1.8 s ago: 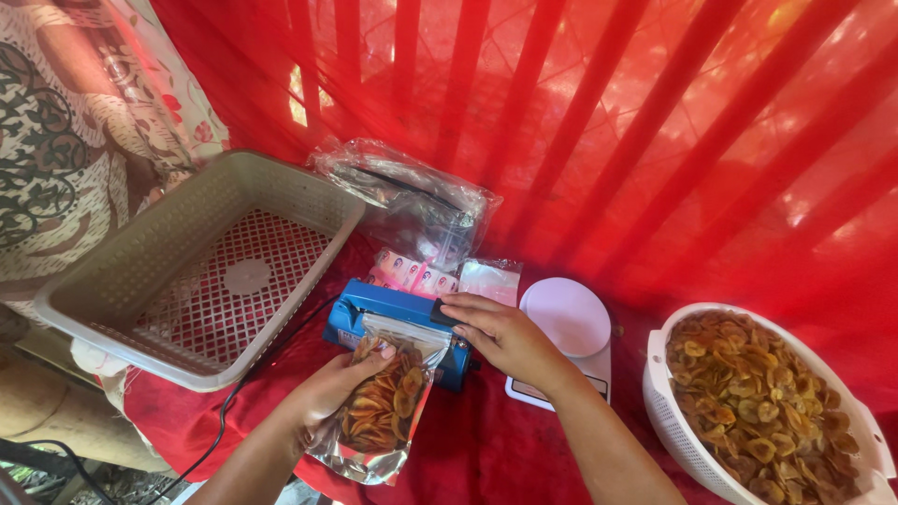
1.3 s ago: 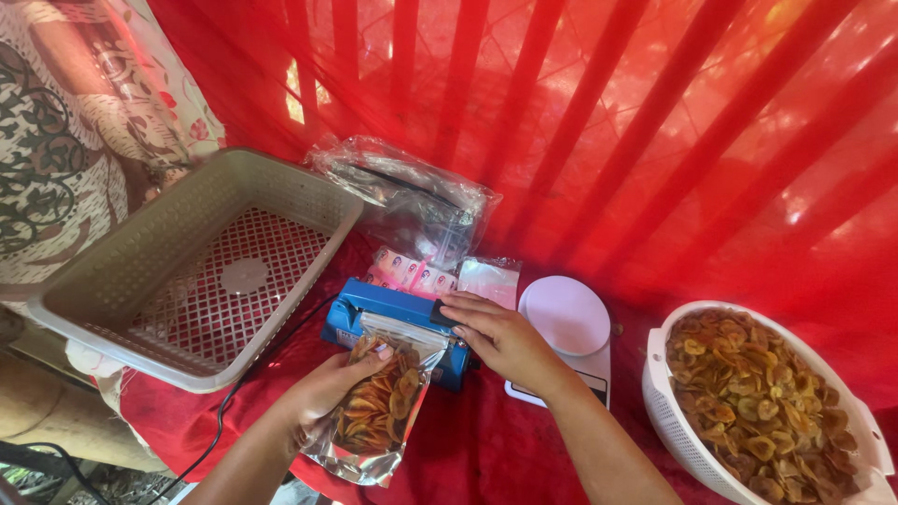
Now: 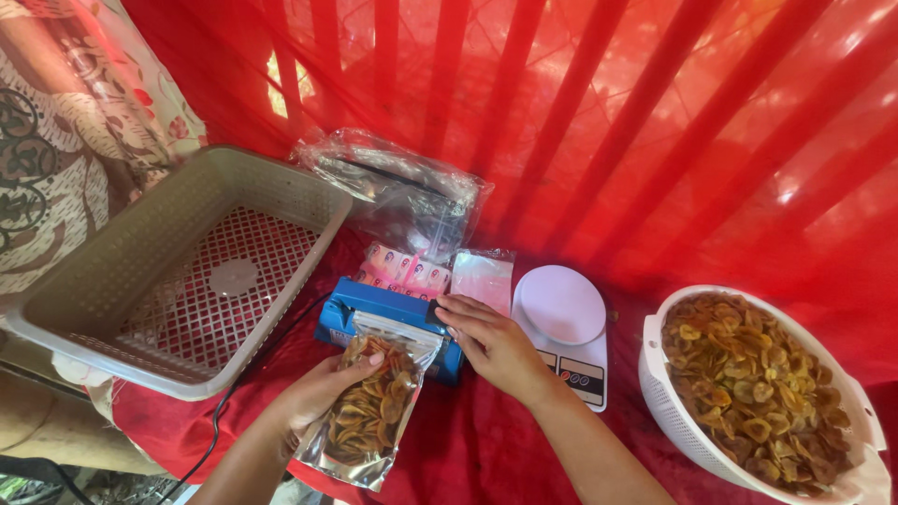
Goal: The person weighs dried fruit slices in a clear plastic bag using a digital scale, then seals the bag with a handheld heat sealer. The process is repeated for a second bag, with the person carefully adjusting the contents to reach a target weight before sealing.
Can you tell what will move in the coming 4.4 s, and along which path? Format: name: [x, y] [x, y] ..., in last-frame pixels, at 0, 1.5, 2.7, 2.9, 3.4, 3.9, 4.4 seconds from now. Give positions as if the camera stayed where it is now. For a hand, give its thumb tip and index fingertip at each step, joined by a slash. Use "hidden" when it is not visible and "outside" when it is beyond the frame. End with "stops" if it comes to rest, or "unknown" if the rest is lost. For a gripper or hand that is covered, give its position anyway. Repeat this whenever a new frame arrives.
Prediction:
filled foil pouch of dried fruit slices: [370, 401] [388, 405] stops
left hand: [378, 357]/[396, 368] [392, 381]/[409, 367] [388, 366]/[408, 368] stops
right hand: [453, 333]/[437, 309] [445, 309]/[426, 287] [451, 332]/[428, 305] stops

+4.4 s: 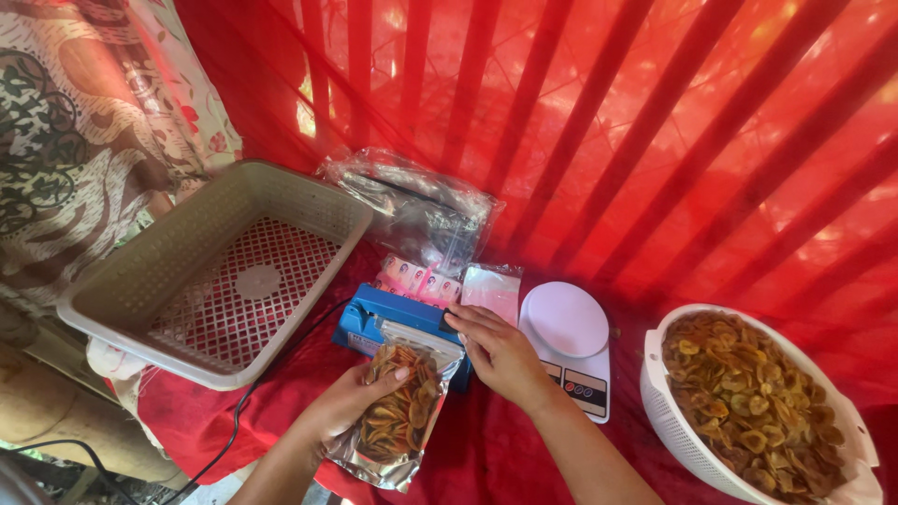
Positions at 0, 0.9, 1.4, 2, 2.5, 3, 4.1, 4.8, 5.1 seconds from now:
filled foil pouch of dried fruit slices: [397, 404] [408, 414] [326, 269] [304, 199] [294, 210] stops
silver foil pouch with clear front: hidden hidden hidden hidden hidden hidden [578, 261] [544, 281] [545, 282]
left hand: [403, 370]/[418, 375] [415, 403]/[426, 383] [322, 284]/[314, 248] [301, 213]/[282, 167] [347, 158]/[356, 134] [408, 187]/[413, 184] [625, 290]/[611, 255] [601, 301]/[593, 301] [606, 307]/[593, 309]
right hand: [462, 339]/[447, 315] [456, 313]/[440, 293] [457, 310]/[440, 290] [454, 312]/[440, 290] [454, 295]/[443, 264] [513, 302]/[507, 274] [631, 293]/[627, 285] [594, 326]/[602, 292] [598, 324]/[602, 299]

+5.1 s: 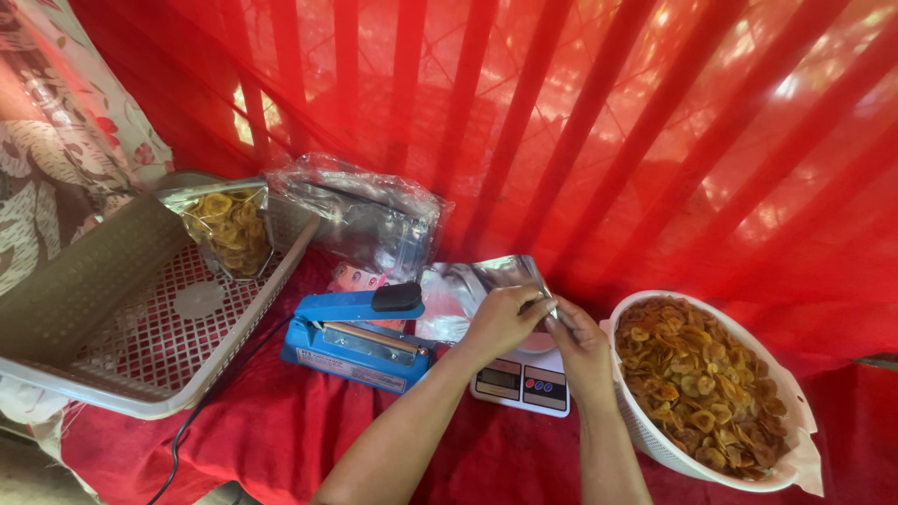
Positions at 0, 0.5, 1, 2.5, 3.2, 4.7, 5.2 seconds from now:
silver foil pouch with clear front: [494, 283] [497, 285] [489, 287] [556, 241] [571, 262] [570, 264] [577, 267]
left hand: [553, 304]/[542, 307] [558, 305]/[552, 307] [566, 291]/[557, 294] [573, 289]/[557, 271] [553, 267]/[555, 260] [566, 268]/[569, 264] [571, 272]/[567, 272]
right hand: [548, 321]/[550, 296] [562, 317]/[559, 296] [572, 288]/[568, 279] [584, 287]/[608, 246] [556, 283]/[568, 263] [581, 288]/[581, 269] [590, 285]/[585, 275]

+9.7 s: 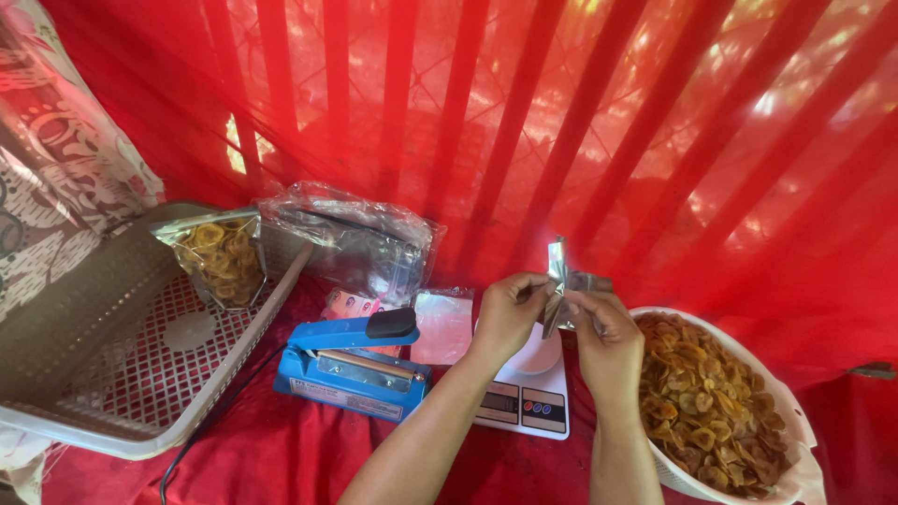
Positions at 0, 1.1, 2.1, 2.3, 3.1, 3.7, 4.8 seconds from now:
silver foil pouch with clear front: [570, 289] [584, 294] [591, 279] [597, 281] [566, 295] [585, 291] [588, 294]
left hand: [552, 285]/[557, 284] [561, 297]/[556, 296] [531, 267]/[524, 262] [504, 255]/[491, 238] [563, 294]/[548, 299] [555, 308]/[562, 288] [516, 271]/[514, 272]
right hand: [572, 307]/[568, 291] [608, 307]/[598, 293] [633, 302]/[685, 272] [645, 304]/[696, 277] [554, 332]/[575, 279] [600, 307]/[605, 292] [649, 312]/[650, 297]

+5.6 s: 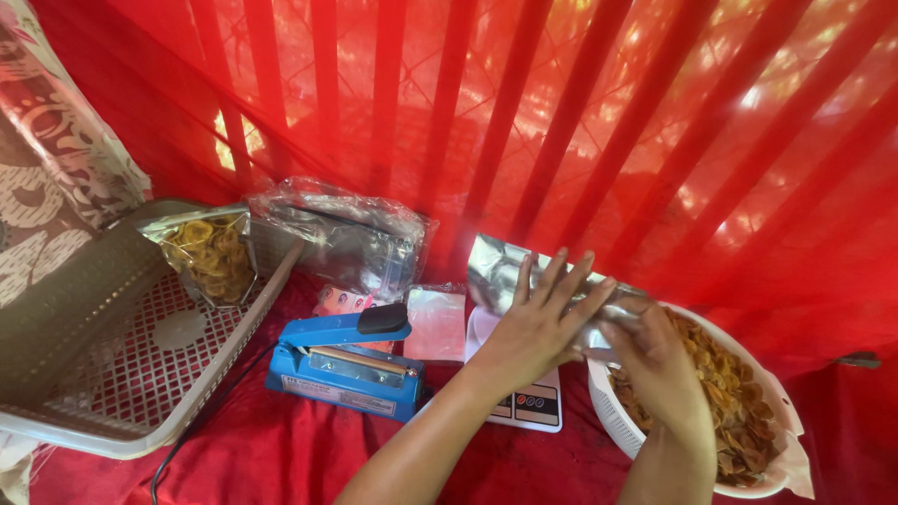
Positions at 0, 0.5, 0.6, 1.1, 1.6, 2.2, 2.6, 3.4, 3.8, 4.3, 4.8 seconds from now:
silver foil pouch with clear front: [554, 296] [542, 322] [539, 317] [545, 321] [557, 323] [582, 311] [554, 313] [560, 333] [554, 322] stops
left hand: [587, 348]/[608, 275] [583, 363]/[595, 281] [578, 355]/[586, 274] [578, 359]/[588, 278] [593, 361]/[588, 280] [639, 353]/[624, 255] [608, 351]/[591, 259] [618, 375]/[596, 284] [607, 360]/[587, 271] [614, 372]/[599, 284] [614, 366]/[587, 275]
right hand: [608, 329]/[604, 305] [627, 327]/[616, 311] [692, 326]/[692, 317] [738, 380]/[738, 378] [629, 305]/[628, 289] [663, 307]/[661, 296] [682, 373]/[682, 352] [647, 313]/[645, 306] [695, 334]/[698, 327] [703, 319]/[695, 312] [666, 329]/[673, 309]

